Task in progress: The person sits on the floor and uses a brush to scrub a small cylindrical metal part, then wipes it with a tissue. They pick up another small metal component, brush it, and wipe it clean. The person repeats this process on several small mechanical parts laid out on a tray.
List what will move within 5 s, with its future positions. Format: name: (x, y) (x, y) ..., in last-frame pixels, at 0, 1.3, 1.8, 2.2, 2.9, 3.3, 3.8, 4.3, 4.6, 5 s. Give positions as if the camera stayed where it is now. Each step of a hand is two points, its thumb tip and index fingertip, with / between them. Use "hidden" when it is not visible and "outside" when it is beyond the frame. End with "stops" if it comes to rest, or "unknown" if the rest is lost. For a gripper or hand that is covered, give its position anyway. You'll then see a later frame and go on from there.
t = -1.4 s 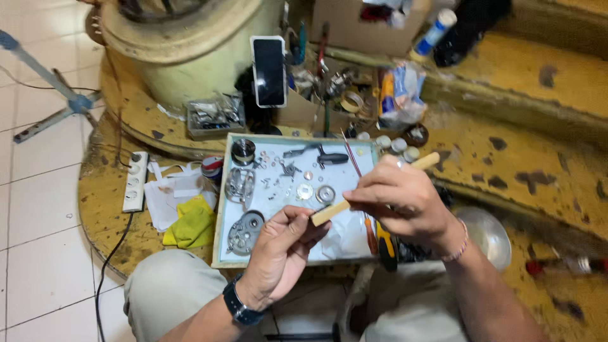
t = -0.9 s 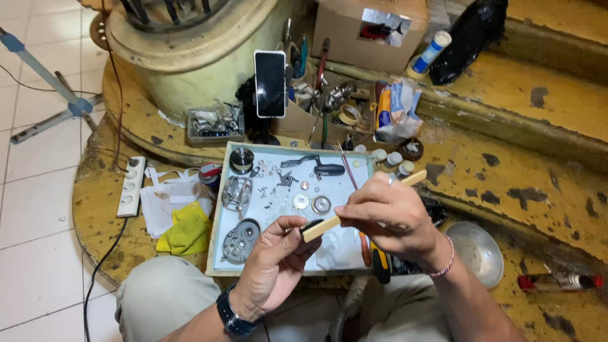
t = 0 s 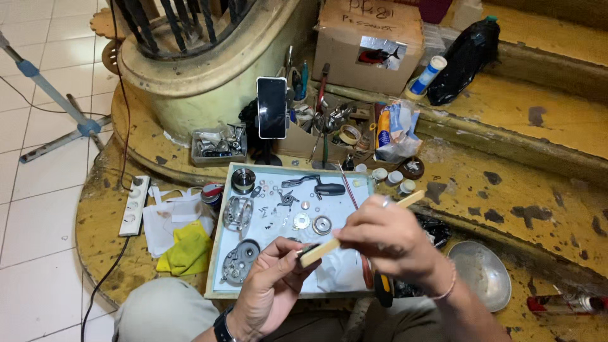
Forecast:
wooden-handled brush: (360, 229) (360, 227) (372, 223) (369, 224) (358, 242) (346, 262) (353, 240) (376, 228) (364, 244) (366, 242)
left hand: (296, 255)/(299, 248) (297, 260)/(297, 252) (299, 260)/(300, 252) (297, 258)/(299, 251) (303, 252)/(309, 245) (308, 255)/(313, 249) (301, 253)/(307, 248) (300, 256)/(307, 250) (303, 258)/(310, 252) (305, 256)/(312, 249)
right hand: (348, 243)/(334, 242) (355, 235)/(338, 230) (359, 231)/(346, 226) (359, 233)/(343, 226) (336, 244)/(331, 238) (319, 257)/(317, 252) (356, 235)/(341, 229) (352, 239)/(352, 235) (343, 253)/(343, 250) (338, 253)/(340, 249)

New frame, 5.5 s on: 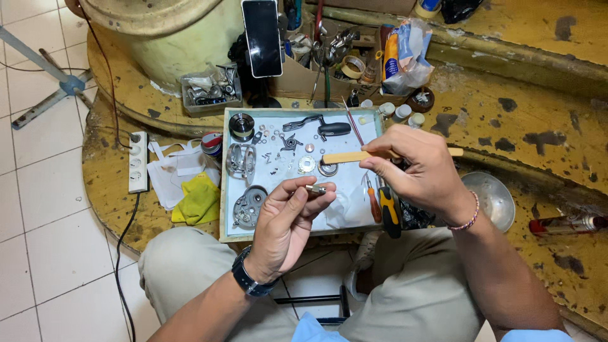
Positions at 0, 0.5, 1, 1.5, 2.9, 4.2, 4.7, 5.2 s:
wooden-handled brush: (385, 155) (357, 177) (362, 179) (353, 185) (388, 165) (376, 144) (349, 169) (367, 163)
small cylindrical metal part: (315, 189) (314, 192) (313, 193) hidden (311, 187) (330, 188) (319, 165) (312, 164)
left hand: (302, 192)/(312, 179) (311, 199)/(307, 184) (314, 198)/(310, 184) (311, 196)/(309, 183) (307, 189)/(303, 173) (328, 195)/(329, 173) (316, 165)/(309, 151) (313, 167)/(309, 147)
right hand: (361, 157)/(361, 154) (348, 180)/(341, 175) (353, 183)/(345, 181) (347, 187)/(339, 183) (371, 169)/(364, 163) (374, 144)/(369, 138) (347, 174)/(339, 163) (365, 166)/(359, 157)

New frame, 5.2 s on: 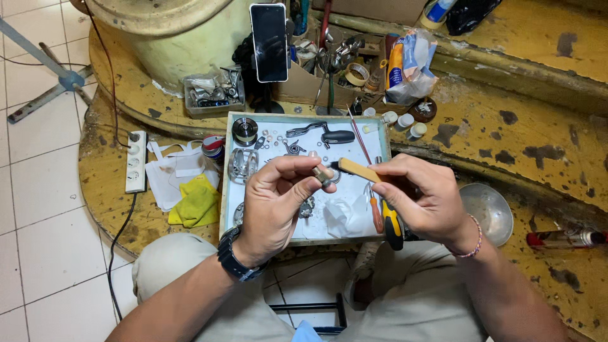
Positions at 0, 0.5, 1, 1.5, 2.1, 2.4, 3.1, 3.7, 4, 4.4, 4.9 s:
wooden-handled brush: (376, 178) (378, 178) (358, 191) (365, 188) (378, 187) (379, 187) (398, 182) (383, 187) (378, 188) (398, 183) (372, 191)
left hand: (322, 180)/(318, 159) (323, 186)/(321, 166) (324, 182)/(318, 165) (330, 181)/(324, 165) (328, 181)/(326, 165) (319, 179)/(317, 164) (325, 183)/(324, 165) (325, 182)/(324, 168) (333, 186)/(329, 171) (324, 183)/(323, 167) (331, 187)/(330, 170)
right hand: (374, 181)/(369, 171) (375, 181)/(372, 170) (356, 193)/(351, 184) (364, 190)/(357, 183) (376, 190)/(370, 181) (377, 190)/(370, 185) (395, 183)/(389, 177) (380, 191)/(374, 186) (376, 193)/(370, 192) (395, 183)/(391, 180) (365, 195)/(361, 190)

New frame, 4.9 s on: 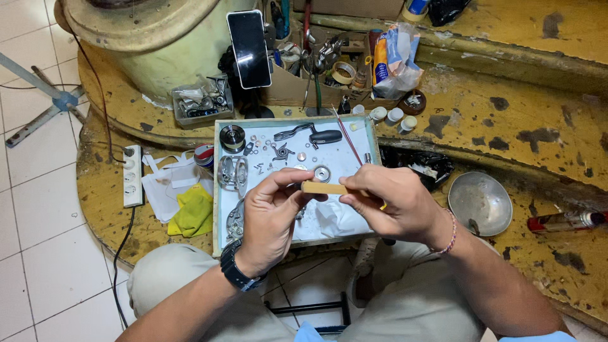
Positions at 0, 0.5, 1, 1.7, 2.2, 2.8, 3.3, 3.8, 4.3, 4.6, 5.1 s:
wooden-handled brush: (351, 190) (355, 188) (371, 183) (351, 188) (373, 183) (371, 181) (380, 180) (352, 189) (355, 186) (379, 179) (356, 187)
right hand: (344, 194)/(340, 190) (351, 191)/(349, 190) (367, 185)/(364, 180) (347, 191)/(344, 192) (367, 184)/(366, 181) (365, 183)/(363, 180) (375, 181)/(374, 179) (348, 190)/(346, 192) (350, 188)/(350, 191) (372, 180)/(374, 177) (351, 190)/(350, 191)

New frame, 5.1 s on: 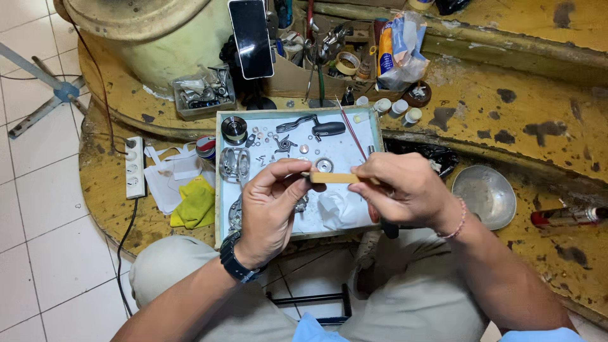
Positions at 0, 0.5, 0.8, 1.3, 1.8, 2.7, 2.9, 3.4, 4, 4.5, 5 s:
wooden-handled brush: (360, 179) (371, 171) (376, 168) (357, 173) (365, 173) (369, 172) (355, 178) (374, 173) (359, 174) (378, 164) (347, 177)
left hand: (307, 179)/(307, 164) (303, 174)/(302, 156) (303, 170)/(301, 152) (303, 172)/(300, 155) (302, 173)/(297, 155) (303, 174)/(301, 158) (314, 180)/(312, 165) (303, 174)/(300, 158) (305, 174)/(300, 162) (301, 174)/(296, 161) (315, 180)/(311, 169)
right hand: (355, 182)/(353, 183) (367, 175)/(363, 174) (369, 170)/(369, 165) (350, 174)/(347, 172) (356, 175)/(356, 174) (361, 175)/(363, 175) (347, 182)/(349, 183) (366, 175)/(368, 173) (351, 176)/(352, 176) (369, 168)/(366, 167) (340, 178)/(342, 181)

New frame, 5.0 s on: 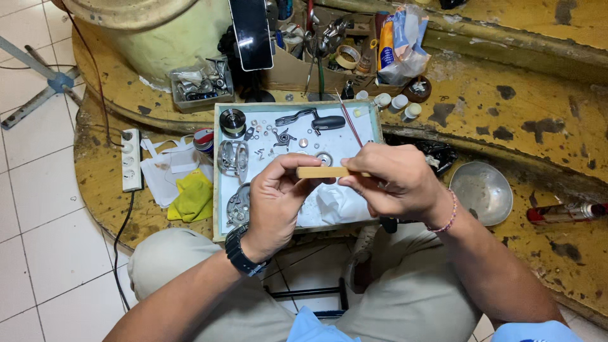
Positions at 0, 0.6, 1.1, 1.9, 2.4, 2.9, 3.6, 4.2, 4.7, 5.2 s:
wooden-handled brush: (351, 172) (378, 161) (354, 173) (388, 163) (371, 169) (384, 162) (372, 168) (386, 164) (369, 167) (382, 162)
left hand: (317, 174)/(314, 163) (304, 167)/(302, 154) (320, 174)/(315, 158) (312, 170)/(308, 153) (313, 172)/(308, 161) (313, 172)/(308, 158) (314, 172)/(308, 160) (315, 171)/(310, 156) stops
right hand: (343, 173)/(345, 176) (370, 162)/(374, 165) (346, 173)/(346, 173) (376, 165)/(375, 163) (363, 172)/(362, 171) (376, 164)/(377, 165) (362, 171)/(364, 169) (374, 166)/(375, 162) (361, 171)/(362, 169) (371, 164)/(373, 164)

